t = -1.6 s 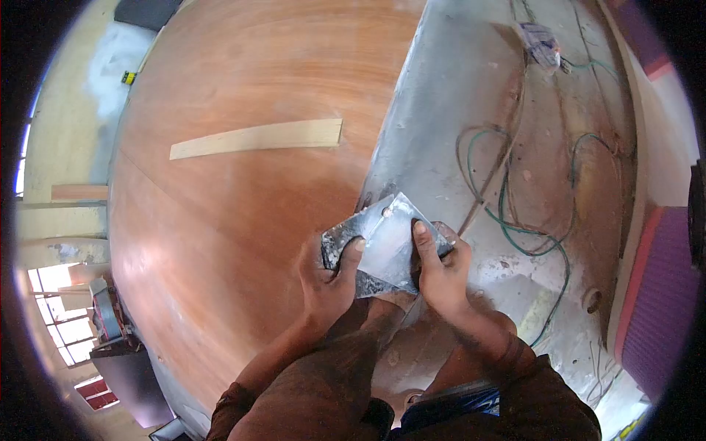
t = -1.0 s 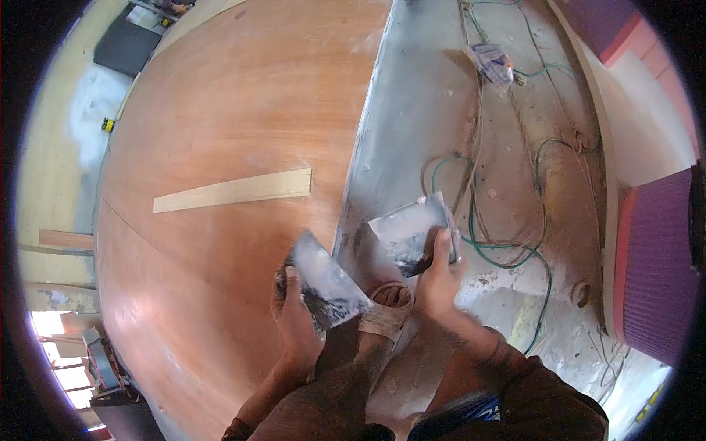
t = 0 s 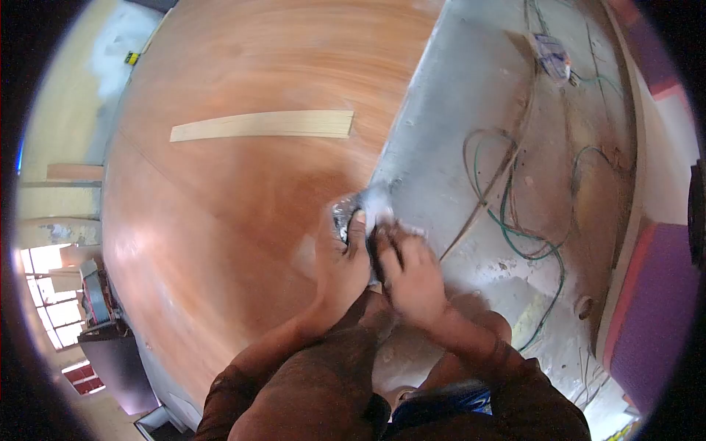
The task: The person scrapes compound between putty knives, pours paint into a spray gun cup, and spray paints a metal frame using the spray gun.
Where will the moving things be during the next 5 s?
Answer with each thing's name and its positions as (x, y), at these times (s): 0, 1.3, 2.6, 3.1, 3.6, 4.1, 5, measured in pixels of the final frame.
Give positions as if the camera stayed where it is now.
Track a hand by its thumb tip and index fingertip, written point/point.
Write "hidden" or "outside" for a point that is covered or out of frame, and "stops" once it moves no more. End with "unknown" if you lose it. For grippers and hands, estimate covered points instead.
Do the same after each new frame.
wide metal putty knife with crusted grip: (355, 215) (367, 300) hidden hidden hidden hidden hidden
metal putty knife: (395, 237) (497, 302) hidden hidden hidden hidden hidden
left hand: (353, 208)/(345, 200) (342, 278)/(365, 264) unknown
right hand: (386, 267)/(378, 242) (533, 296)/(515, 297) unknown

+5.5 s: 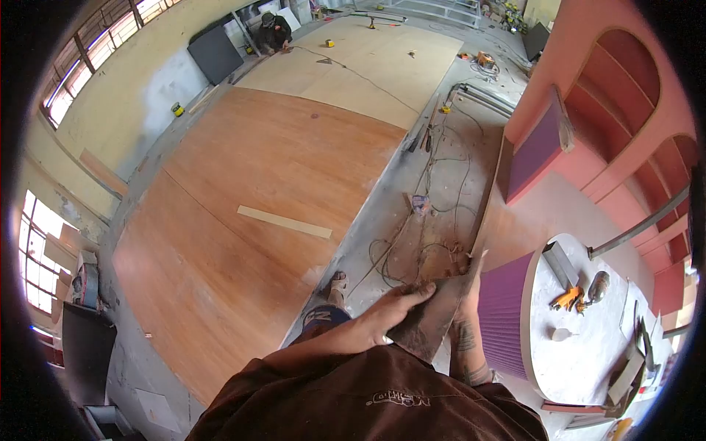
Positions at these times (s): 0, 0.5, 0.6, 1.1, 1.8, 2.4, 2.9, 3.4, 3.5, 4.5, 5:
wide metal putty knife with crusted grip: (430, 316) (419, 284) (393, 228) (380, 141) (470, 91) (497, 58) (492, 32) (498, 22) stops
metal putty knife: (477, 270) (445, 266) (409, 281) (411, 137) (503, 110) (519, 71) (504, 37) (517, 55) (522, 52) (537, 73) (538, 60)
left hand: (425, 278)/(438, 286) (414, 249)/(421, 256) (395, 212)/(403, 223) (390, 130)/(387, 136) (467, 85)/(475, 91) (488, 52)/(492, 59) (486, 28)/(487, 32) (494, 20)/(494, 23) (497, 17)/(497, 20) stops
right hand: (468, 253)/(452, 253) (444, 254)/(436, 266) (428, 248)/(425, 257) (422, 125)/(422, 133) (517, 109)/(511, 110) (522, 72)/(527, 77) (508, 37)/(505, 38) (522, 52)/(520, 55) (526, 48)/(525, 52) (540, 74)/(537, 73) (533, 76)/(533, 79)

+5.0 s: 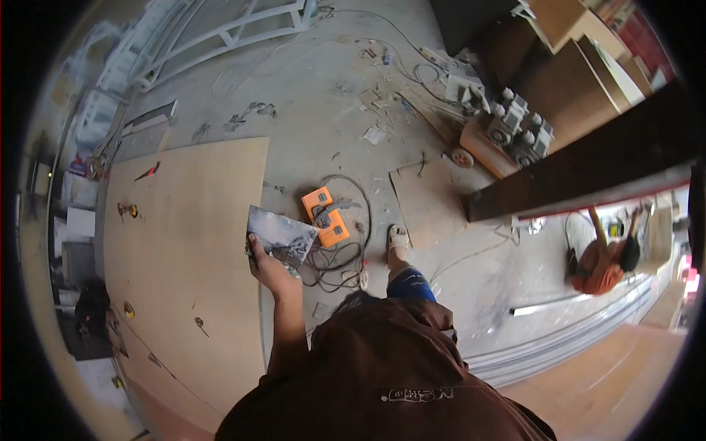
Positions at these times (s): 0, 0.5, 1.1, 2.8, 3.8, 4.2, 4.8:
wide metal putty knife with crusted grip: (281, 238) (306, 109) (302, 27) hidden hidden hidden hidden
metal putty knife: (479, 330) (505, 185) (488, 127) hidden hidden hidden hidden
left hand: (253, 233)/(254, 226) (283, 98)/(283, 104) (286, 18)/(285, 28) outside outside outside outside
right hand: (453, 340)/(450, 344) (514, 173)/(508, 177) (492, 113)/(493, 122) (536, 19)/(525, 20) outside outside (386, 4)/(382, 7)

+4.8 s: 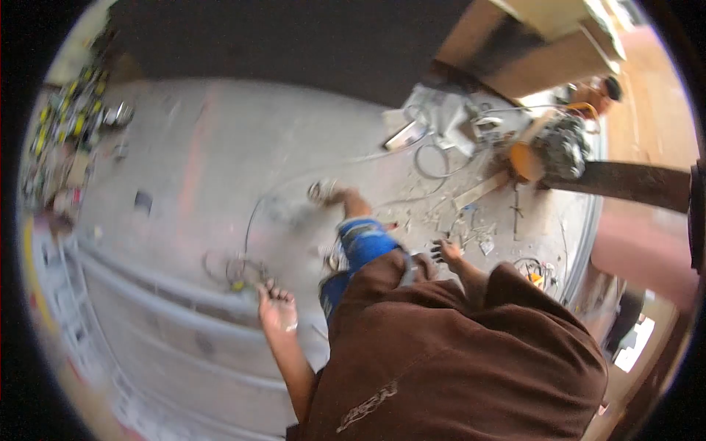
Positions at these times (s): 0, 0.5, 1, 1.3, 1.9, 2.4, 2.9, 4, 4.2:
paint-crusted spray gun with cup: hidden (496, 153) (496, 153) (496, 153) (481, 151) (526, 146) (538, 84) hidden hidden
round spray gun cup lid: hidden hidden hidden hidden hidden (552, 144) (613, 89) hidden hidden
grey air hose: (431, 162) (431, 162) (431, 162) (431, 162) (435, 186) (458, 163) (439, 187) (165, 146) (117, 164)
left hand: (257, 284)/(268, 282) (315, 325)/(316, 319) (360, 290)/(366, 293) (454, 250)/(456, 263) (461, 249)/(463, 256) (458, 241)/(463, 245) (393, 253)/(389, 255) (238, 214)/(247, 220) (209, 190)/(216, 195)
right hand: (437, 239)/(431, 243) (475, 274)/(469, 278) (507, 224)/(502, 228) (491, 180)/(489, 185) (476, 163)/(475, 157) (506, 148)/(504, 145) (487, 97)/(486, 89) unknown

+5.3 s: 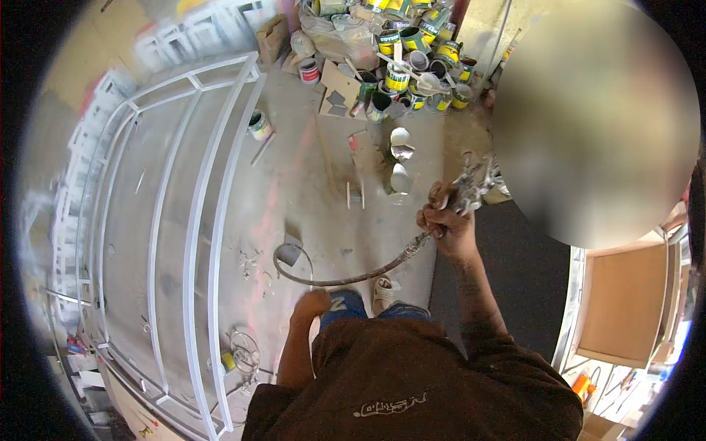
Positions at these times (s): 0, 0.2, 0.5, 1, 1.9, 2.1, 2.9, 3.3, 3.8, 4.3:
paint-crusted spray gun with cup: (469, 187) (442, 166) (357, 172) (325, 134) (332, 132) (332, 132) (371, 149) (393, 168) (397, 175) (386, 185)
round spray gun cup lid: hidden (475, 152) (371, 168) (336, 130) (332, 98) (381, 66) (450, 157) (444, 183) (435, 184) (430, 181)
grey air hose: (353, 280) (348, 258) (316, 234) (267, 194) (268, 197) (274, 189) (315, 169) (334, 190) (344, 196) (344, 215)
left hand: (330, 301)/(323, 299) (338, 280)/(342, 285) (340, 175)/(346, 179) (315, 141)/(320, 148) (325, 138)/(326, 148) (319, 137)/(320, 147) (363, 149)/(363, 157) (395, 174)/(386, 174) (401, 181)/(393, 181) (385, 187)/(381, 194)
right hand: (432, 211)/(443, 200) (387, 210)/(393, 201) (334, 216)/(330, 207) (355, 174)/(347, 171) (326, 112)/(320, 87) (392, 60)/(380, 59) (464, 142)/(451, 149) (450, 172)/(443, 181) (438, 175)/(432, 183) (433, 171)/(428, 180)

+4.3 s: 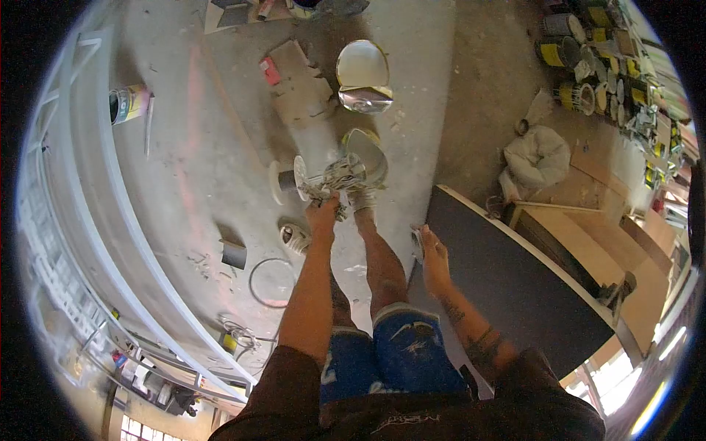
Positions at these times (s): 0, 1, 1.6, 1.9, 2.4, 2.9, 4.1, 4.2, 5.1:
paint-crusted spray gun with cup: (334, 180) (300, 201) (290, 205) (289, 201) (286, 179) (297, 159) (333, 148) stops
open yellow-green can of white paint: (363, 74) (363, 74) (358, 69) (360, 73) (382, 107) (403, 160) (437, 162) (437, 160) (432, 153)
grey air hose: (270, 287) (252, 268) (248, 262) (248, 265) (242, 276) (234, 288) (246, 292) stops
left hand: (332, 189)/(328, 198) (291, 216)/(293, 208) (282, 217)/(283, 206) (281, 218)/(284, 205) (276, 196)/(278, 191) (283, 186)/(286, 172) (319, 170)/(320, 168) stops
right hand: (428, 226)/(414, 225) (342, 126)/(355, 108) (355, 100)/(360, 85) (372, 100)/(368, 86) (441, 141)/(418, 128) (483, 214)/(460, 204) (521, 230)/(505, 214) (524, 227)/(506, 211) (519, 208)/(506, 193)

